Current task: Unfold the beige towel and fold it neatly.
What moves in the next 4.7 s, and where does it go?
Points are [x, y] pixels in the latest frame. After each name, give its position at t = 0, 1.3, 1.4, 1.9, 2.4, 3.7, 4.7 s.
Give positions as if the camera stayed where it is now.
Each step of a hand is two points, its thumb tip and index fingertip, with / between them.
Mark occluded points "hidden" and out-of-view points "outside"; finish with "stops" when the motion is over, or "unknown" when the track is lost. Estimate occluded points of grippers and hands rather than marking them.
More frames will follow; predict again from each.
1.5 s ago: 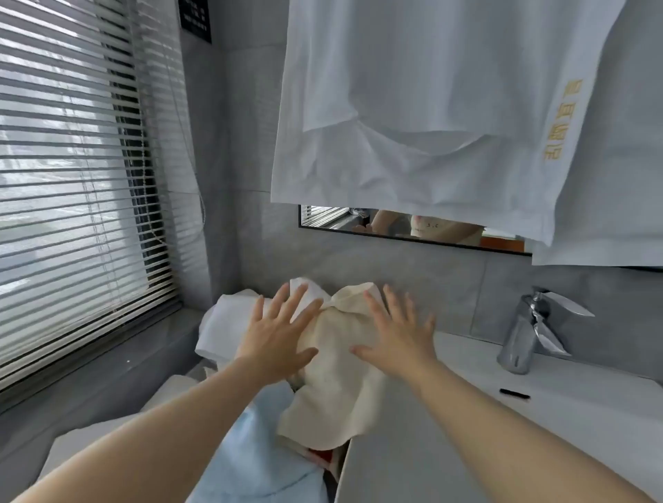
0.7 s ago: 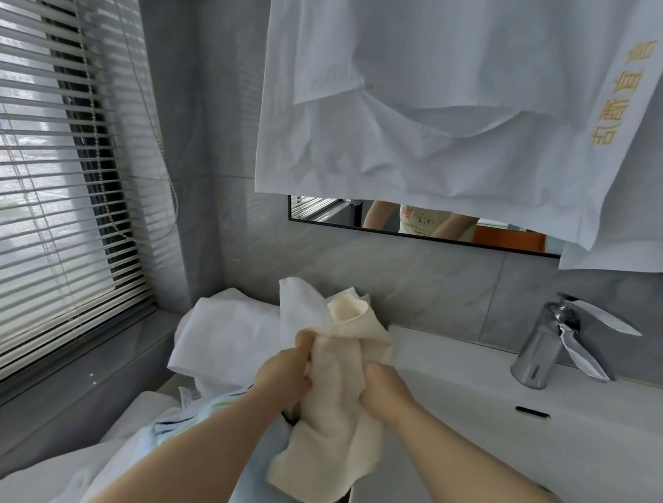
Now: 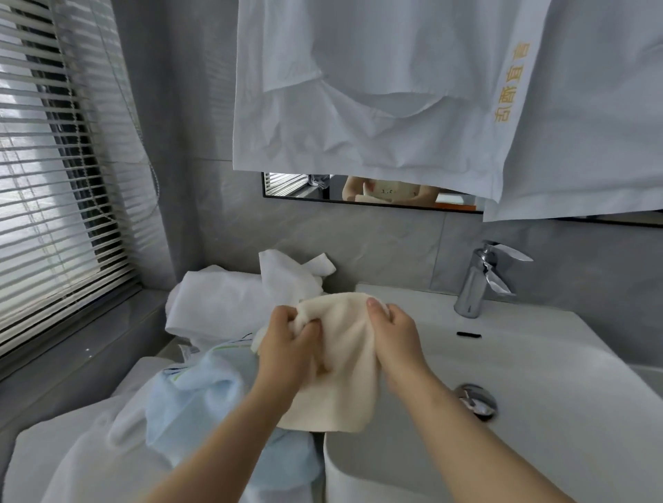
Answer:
beige towel with red stripe: [337, 363] outside outside outside outside outside outside
left hand: [312, 321]/[306, 322] outside outside outside outside outside outside
right hand: [370, 298]/[375, 325] outside outside outside outside outside outside

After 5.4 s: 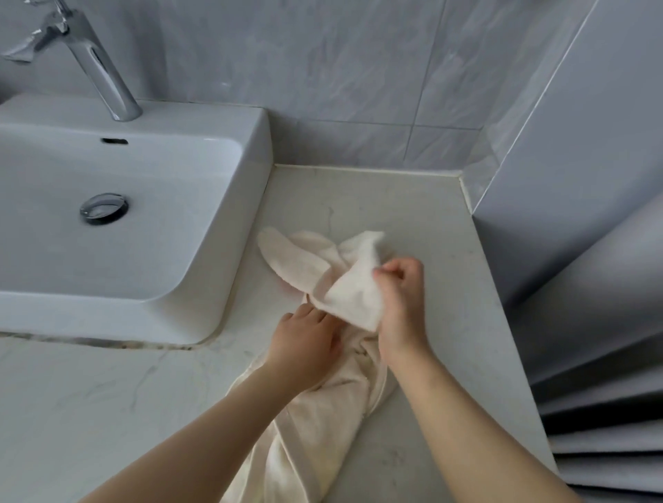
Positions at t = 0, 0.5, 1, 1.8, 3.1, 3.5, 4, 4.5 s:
beige towel with red stripe: [337, 373] [333, 386] [325, 382] [338, 376] [356, 324] [349, 290] [350, 301] [344, 323]
left hand: [343, 331]/[342, 330] [310, 348]/[310, 336] [311, 325]/[301, 332] [313, 296]/[297, 294] [340, 254]/[329, 225] [333, 223]/[325, 198] [335, 268]/[336, 247] [279, 356]/[276, 336]
right hand: [374, 270]/[381, 271] [336, 293]/[360, 245] [337, 315]/[328, 301] [354, 276]/[354, 270] [369, 257]/[393, 232] [361, 225]/[382, 205] [365, 272]/[371, 256] [389, 359]/[407, 337]

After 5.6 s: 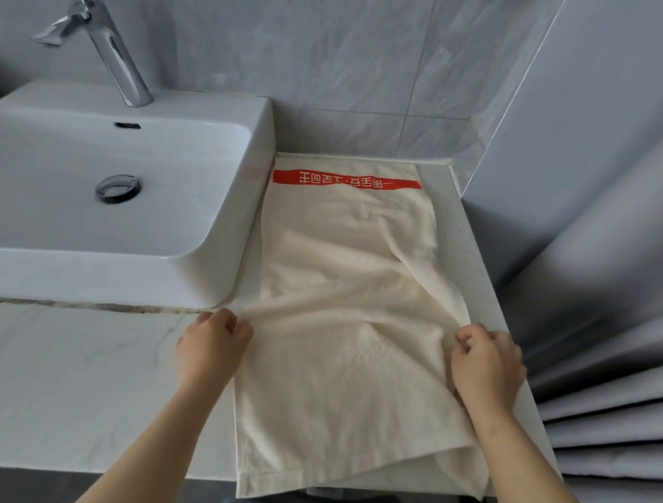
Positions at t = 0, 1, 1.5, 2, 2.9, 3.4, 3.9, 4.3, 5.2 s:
beige towel with red stripe: [350, 306] [351, 307] [343, 310] [341, 307] [340, 258] [348, 263] [351, 266] [350, 270] [357, 300]
left hand: [239, 322]/[236, 330] [326, 330]/[314, 291] [328, 381]/[328, 363] [322, 336]/[315, 338] [328, 371]/[338, 298] [317, 311]/[318, 306] [279, 243]/[291, 259] [280, 297]/[268, 286] [275, 282]/[265, 282]
right hand: [464, 345]/[460, 340] [397, 327]/[403, 307] [360, 380]/[368, 371] [346, 405]/[346, 340] [458, 241]/[421, 247] [396, 288]/[400, 292] [420, 255]/[439, 234] [423, 287]/[434, 306] [403, 268]/[402, 253]

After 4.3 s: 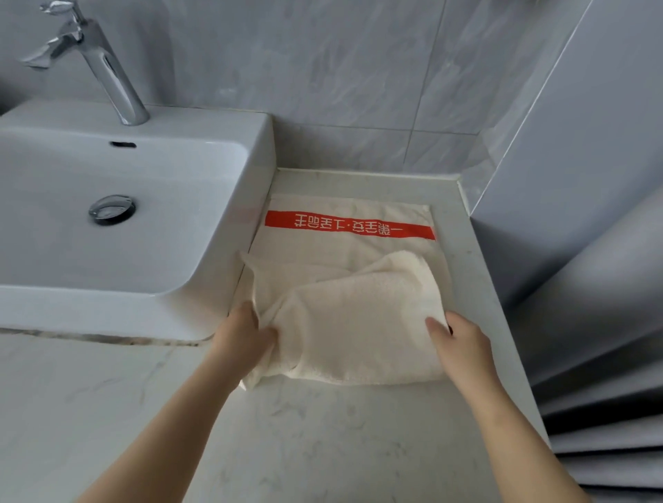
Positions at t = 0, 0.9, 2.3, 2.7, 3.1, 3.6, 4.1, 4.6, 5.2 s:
beige towel with red stripe: [350, 301] [357, 333] [365, 328] [363, 317] [366, 314] [366, 308] [367, 304] [368, 303] [368, 295]
left hand: [275, 329]/[263, 316] [271, 312]/[260, 311] [274, 229]/[277, 214] [282, 225]/[268, 212] [292, 225]/[289, 225] [294, 213]/[287, 212] [286, 199]/[282, 205] [283, 207]/[279, 204] [287, 196]/[282, 200]
right hand: [429, 320]/[441, 343] [408, 299]/[406, 281] [441, 249]/[453, 231] [436, 241]/[435, 241] [432, 227]/[432, 233] [439, 229]/[446, 235] [449, 216]/[446, 215] [446, 214]/[446, 216] [446, 209]/[450, 213]

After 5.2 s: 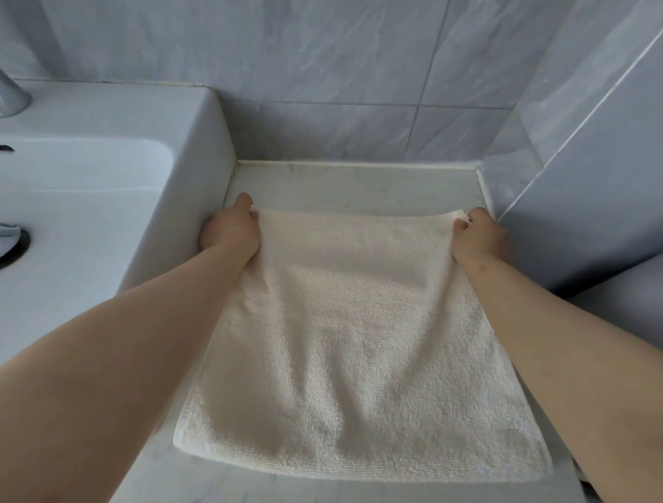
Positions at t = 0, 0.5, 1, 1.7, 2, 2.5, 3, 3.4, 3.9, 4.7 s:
beige towel with red stripe: [360, 337] [362, 335] [366, 385] [362, 404] [359, 416] [356, 438] [351, 456] [355, 460] [356, 448] outside
left hand: [249, 206]/[243, 209] [247, 208]/[233, 203] [240, 325]/[211, 289] [202, 458]/[174, 444] outside [167, 501]/outside outside/[177, 426] [203, 502]/[213, 489] [210, 500]/[216, 498] [162, 392]/[159, 403]
right hand: [465, 217]/[468, 220] [456, 217]/[469, 224] [485, 334]/[502, 310] outside outside outside outside outside outside outside

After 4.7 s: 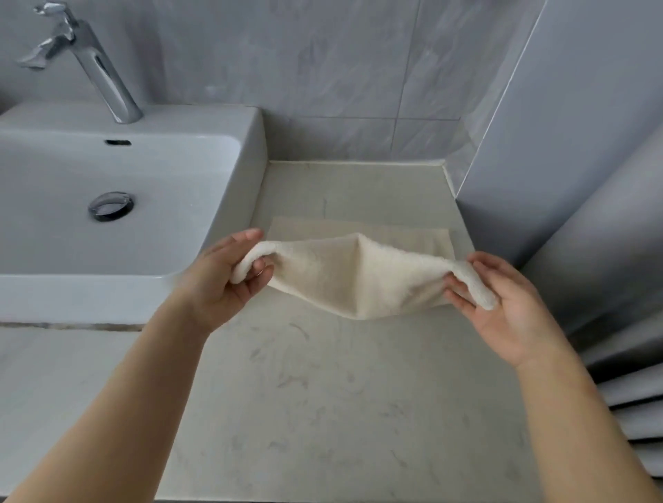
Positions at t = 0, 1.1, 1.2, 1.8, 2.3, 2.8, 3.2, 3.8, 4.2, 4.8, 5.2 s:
beige towel with red stripe: [359, 270] [367, 209] [363, 252] [355, 287] [360, 299] [362, 278] [355, 281] [355, 281] [355, 281] [352, 278] [356, 265]
left hand: [259, 237]/[261, 235] [261, 201]/[259, 209] [287, 265]/[282, 266] [262, 314]/[248, 286] [285, 256]/[264, 232] [268, 200]/[280, 193] [347, 233]/[341, 207] [340, 266]/[327, 234] [319, 301]/[305, 280] [266, 352]/[297, 335] [264, 278]/[282, 279]
right hand: [486, 271]/[474, 258] [519, 217]/[506, 218] [469, 252]/[467, 269] [452, 307]/[452, 298] [447, 266]/[458, 254] [442, 212]/[457, 188] [362, 237]/[364, 215] [387, 267]/[403, 237] [384, 316]/[390, 286] [414, 372]/[399, 339] [451, 314]/[444, 319]

